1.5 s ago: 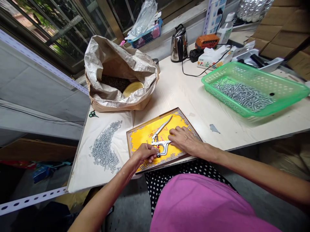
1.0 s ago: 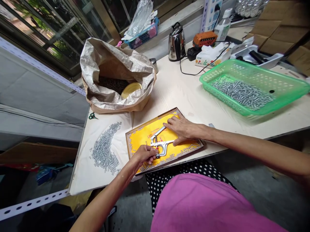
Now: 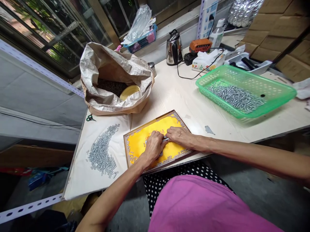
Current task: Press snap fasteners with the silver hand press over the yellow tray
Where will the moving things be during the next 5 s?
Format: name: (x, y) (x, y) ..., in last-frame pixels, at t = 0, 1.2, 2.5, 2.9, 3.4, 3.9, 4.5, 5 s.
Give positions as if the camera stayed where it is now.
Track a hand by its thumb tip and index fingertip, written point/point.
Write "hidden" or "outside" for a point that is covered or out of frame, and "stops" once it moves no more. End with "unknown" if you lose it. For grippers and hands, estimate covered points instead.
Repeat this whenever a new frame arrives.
silver hand press pliers: (165, 139) (157, 137) (168, 134) (169, 130) (170, 131) (171, 131) (167, 140) (168, 139)
left hand: (167, 140)/(164, 140) (147, 142)/(146, 141) (166, 149)/(166, 143) (140, 153)/(135, 145) (124, 167)/(110, 156) (120, 172)/(109, 158) (114, 175)/(104, 165) (114, 171)/(108, 164)
right hand: (168, 139)/(168, 139) (169, 137)/(170, 138) (181, 142)/(177, 139) (180, 139)/(177, 136) (181, 140)/(179, 134) (180, 138)/(179, 133) (179, 144)/(178, 141) (179, 145)/(179, 142)

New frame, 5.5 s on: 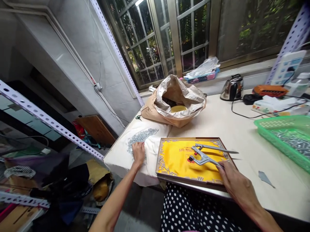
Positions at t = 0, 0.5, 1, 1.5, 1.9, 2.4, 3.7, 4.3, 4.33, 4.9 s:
silver hand press pliers: (205, 157) (205, 158) (200, 163) (191, 157) (191, 157) (190, 157) (190, 159) (190, 159) (190, 159) (197, 160)
left hand: (144, 144)/(145, 143) (144, 141)/(144, 143) (146, 140)/(145, 142) (179, 151)/(178, 153) (181, 161)/(183, 163) (186, 159)/(183, 163) (190, 165)/(184, 167) (190, 165)/(183, 167) (190, 165)/(183, 168) (199, 164)/(198, 150)
right hand: (219, 169)/(218, 166) (218, 168)/(216, 165) (212, 168)/(210, 171) (202, 158)/(200, 160) (199, 160)/(200, 160) (200, 161)/(198, 161) (200, 162)/(197, 162) (200, 163)/(193, 145) (200, 163)/(194, 146) (204, 167)/(201, 153)

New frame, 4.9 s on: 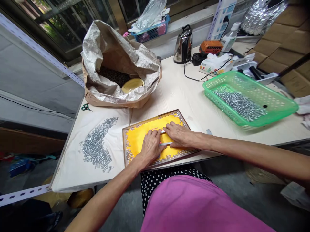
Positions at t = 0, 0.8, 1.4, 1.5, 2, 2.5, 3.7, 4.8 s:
silver hand press pliers: (163, 142) (152, 135) (156, 143) (156, 143) (155, 142) (155, 141) (157, 139) (157, 146)
left hand: (165, 145)/(162, 131) (164, 147)/(163, 148) (115, 133)/(118, 132) (111, 129)/(113, 130) (114, 124)/(115, 124) (122, 123)/(122, 123) (151, 144)/(149, 148) (150, 151)/(148, 154)
right hand: (169, 145)/(165, 133) (163, 124)/(164, 126) (163, 126)/(167, 126) (163, 126)/(167, 127) (163, 126)/(167, 127) (163, 125)/(166, 126) (166, 122)/(165, 123) (165, 147)/(162, 129)

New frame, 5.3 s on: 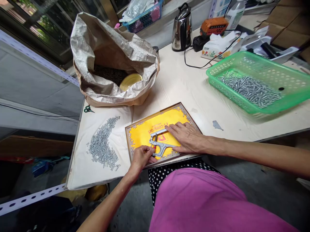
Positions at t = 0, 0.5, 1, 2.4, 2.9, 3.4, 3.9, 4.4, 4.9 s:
silver hand press pliers: (161, 144) (162, 139) (161, 134) (169, 143) (165, 142) stops
left hand: (156, 148)/(154, 152) (163, 140)/(161, 127) (163, 135)/(160, 130) (117, 119)/(120, 120) (134, 128)/(132, 122) (143, 133)/(142, 128) (157, 142)/(154, 143) (161, 146)/(158, 151) (161, 147)/(159, 151)
right hand: (173, 147)/(166, 128) (167, 139)/(157, 126) (165, 131)/(166, 129) (173, 123)/(178, 123) (156, 122)/(156, 120) (140, 130)/(145, 134) (169, 128)/(170, 131) (176, 139)/(177, 142) (177, 140)/(176, 143)

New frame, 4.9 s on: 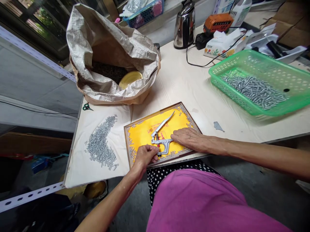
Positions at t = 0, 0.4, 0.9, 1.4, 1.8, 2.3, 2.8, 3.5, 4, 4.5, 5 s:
silver hand press pliers: (163, 140) (163, 141) (164, 140) (163, 141) (170, 137) (169, 131) (157, 132) (161, 126) (167, 137) (167, 137) (159, 133)
left hand: (160, 148)/(158, 152) (161, 149)/(159, 152) (161, 149)/(159, 152) (160, 150)/(159, 155) (174, 140)/(171, 124) (171, 132)/(168, 131) (170, 144)/(170, 147) (176, 139)/(176, 139) (162, 123)/(161, 123) (151, 125)/(153, 127) (154, 138)/(152, 142)
right hand: (177, 141)/(176, 143) (176, 142)/(176, 144) (170, 138)/(166, 118) (174, 140)/(175, 130) (174, 140)/(174, 129) (171, 129)/(173, 128) (170, 118)/(172, 120) (180, 113)/(181, 114) (161, 108)/(157, 118) (148, 131)/(143, 119) (171, 133)/(173, 135)

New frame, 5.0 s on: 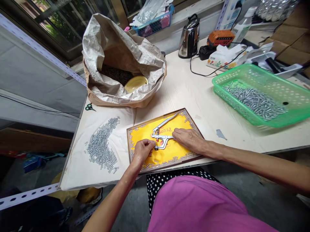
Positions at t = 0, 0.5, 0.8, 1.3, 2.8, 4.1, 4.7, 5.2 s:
silver hand press pliers: (162, 137) (162, 137) (161, 138) (161, 139) (156, 140) (161, 147) (161, 144) (162, 143)
left hand: (157, 142)/(154, 146) (160, 144)/(155, 149) (159, 146)/(155, 150) (160, 147)/(155, 151) (173, 148)/(174, 151) (106, 137)/(109, 138) (109, 134)/(110, 136) (149, 146)/(148, 145)
right hand: (175, 138)/(176, 140) (174, 138)/(174, 140) (172, 142)/(172, 140) (170, 142)/(165, 123) (168, 126)/(170, 126) (170, 128)/(171, 128) (171, 147)/(172, 149) (172, 144)/(172, 147)

